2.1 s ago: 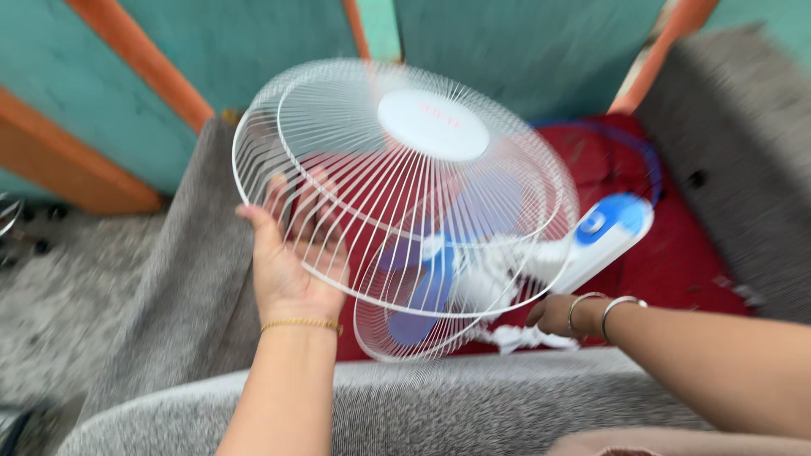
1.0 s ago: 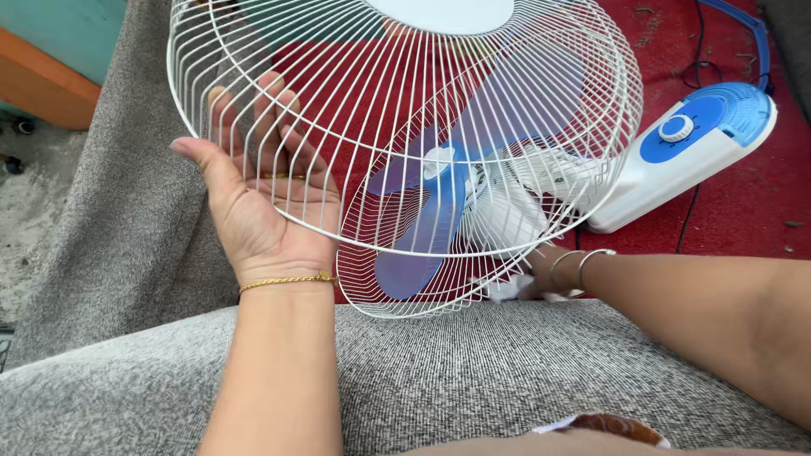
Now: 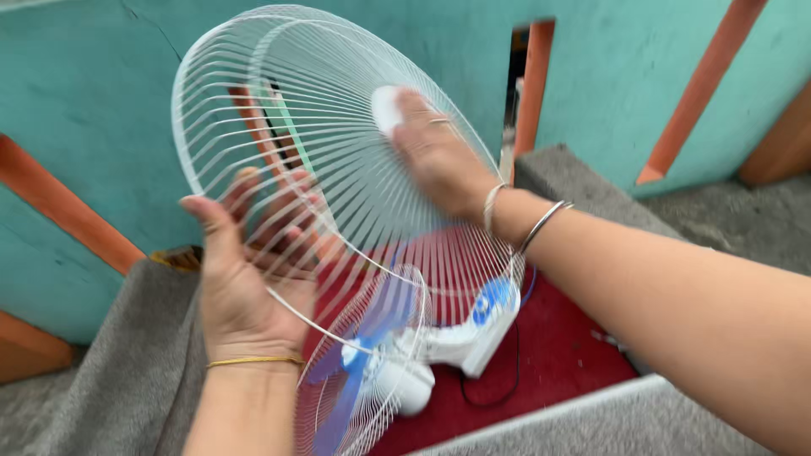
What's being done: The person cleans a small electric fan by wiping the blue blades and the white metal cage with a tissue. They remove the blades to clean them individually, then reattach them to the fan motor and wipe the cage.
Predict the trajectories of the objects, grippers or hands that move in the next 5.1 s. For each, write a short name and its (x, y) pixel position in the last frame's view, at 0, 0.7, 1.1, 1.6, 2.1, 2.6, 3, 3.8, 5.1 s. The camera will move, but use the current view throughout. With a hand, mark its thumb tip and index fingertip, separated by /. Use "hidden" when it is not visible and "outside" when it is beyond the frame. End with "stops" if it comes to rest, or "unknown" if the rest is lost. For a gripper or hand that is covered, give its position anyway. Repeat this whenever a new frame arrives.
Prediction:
white wire fan front cage: (348, 171) (459, 154) (454, 122) (486, 64) (558, 42) (542, 69) (560, 84) (657, 95) (627, 26)
crumpled white tissue: hidden hidden (705, 128) (638, 82) (566, 33) (558, 96) (552, 109) (459, 8) (579, 1)
left hand: (183, 195)/(255, 175) (233, 94)/(305, 90) (184, 134)/(248, 111) (370, 52)/(378, 70) (377, 131)/(388, 102) (389, 148)/(396, 97) (401, 155)/(409, 107) (471, 121)/(493, 113) (372, 83)/(432, 71)
right hand: (402, 129)/(405, 95) (515, 96)/(506, 70) (769, 32)/(654, 110) (450, 199)/(468, 189) (557, 59)/(548, 17) (545, 99)/(537, 94) (557, 112)/(548, 105) (466, 35)/(468, 29) (587, 5)/outside

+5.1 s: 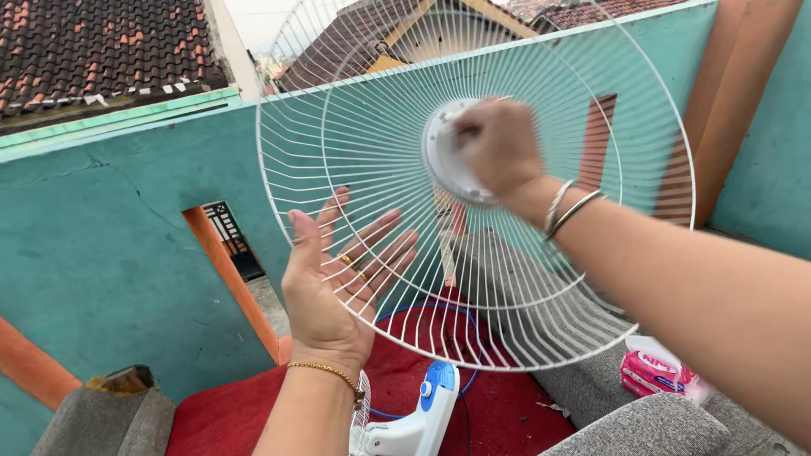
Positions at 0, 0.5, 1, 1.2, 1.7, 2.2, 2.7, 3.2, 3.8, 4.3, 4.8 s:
white wire fan front cage: (471, 158) (451, 168) (417, 154) (399, 163) (389, 160) (426, 183) (499, 188) (499, 247) (472, 247) (505, 253) (503, 252)
crumpled white tissue: (449, 134) (440, 173) (448, 235) (402, 281) (440, 319) (396, 206) (396, 102) (488, 189) (629, 297) (609, 281) (588, 264)
flat white tissue sheet: (651, 348) (651, 348) (651, 348) (651, 348) (651, 348) (651, 348) (651, 348) (651, 348) (651, 348) (652, 334) (654, 330)
left hand: (282, 214)/(342, 190) (272, 216)/(329, 195) (245, 209)/(301, 190) (219, 208)/(277, 195) (186, 191)/(253, 183) (242, 208)/(295, 202) (299, 219)/(349, 209) (346, 238)/(376, 241) (398, 273)/(408, 278) (432, 270)/(437, 272) (431, 267)/(436, 270)
right hand: (464, 130)/(454, 124) (458, 164)/(450, 159) (459, 256)/(444, 254) (423, 293)/(420, 285) (456, 297)/(445, 301) (417, 210)/(401, 201) (398, 140)/(392, 136) (488, 171)/(491, 171) (646, 286)/(642, 275) (639, 330)/(645, 326) (639, 358)/(670, 348)

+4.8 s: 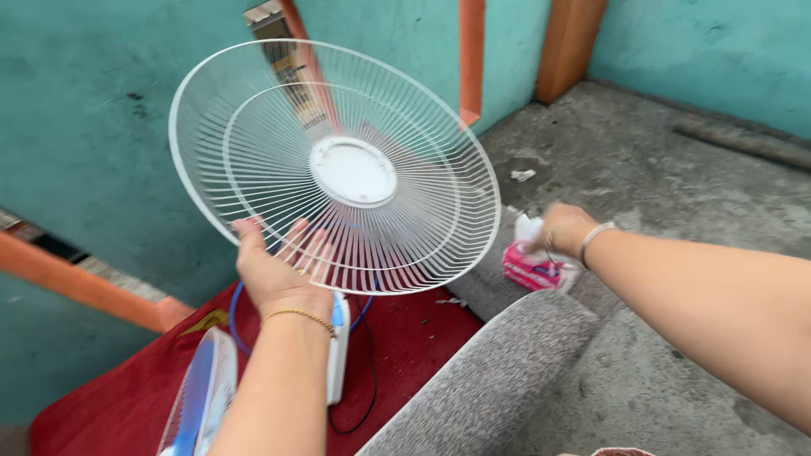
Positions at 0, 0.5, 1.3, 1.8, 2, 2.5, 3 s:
white wire fan front cage: (345, 171) (341, 139) (283, 158) (245, 183) (264, 211) (192, 220) (86, 197)
crumpled white tissue: (464, 160) (433, 144) outside (153, 1) (261, 56) (396, 178) (125, 383)
flat white tissue sheet: (530, 232) (466, 123) outside (315, 26) (446, 89) hidden hidden
left hand: (232, 220)/(260, 216) (169, 229)/(222, 206) outside/(73, 219) outside outside/(34, 276) outside outside
right hand: (524, 252)/(553, 233) (445, 162)/(435, 127) outside (168, 30)/outside (266, 73)/(249, 26) (419, 175)/(386, 160) (173, 358)/(111, 355)

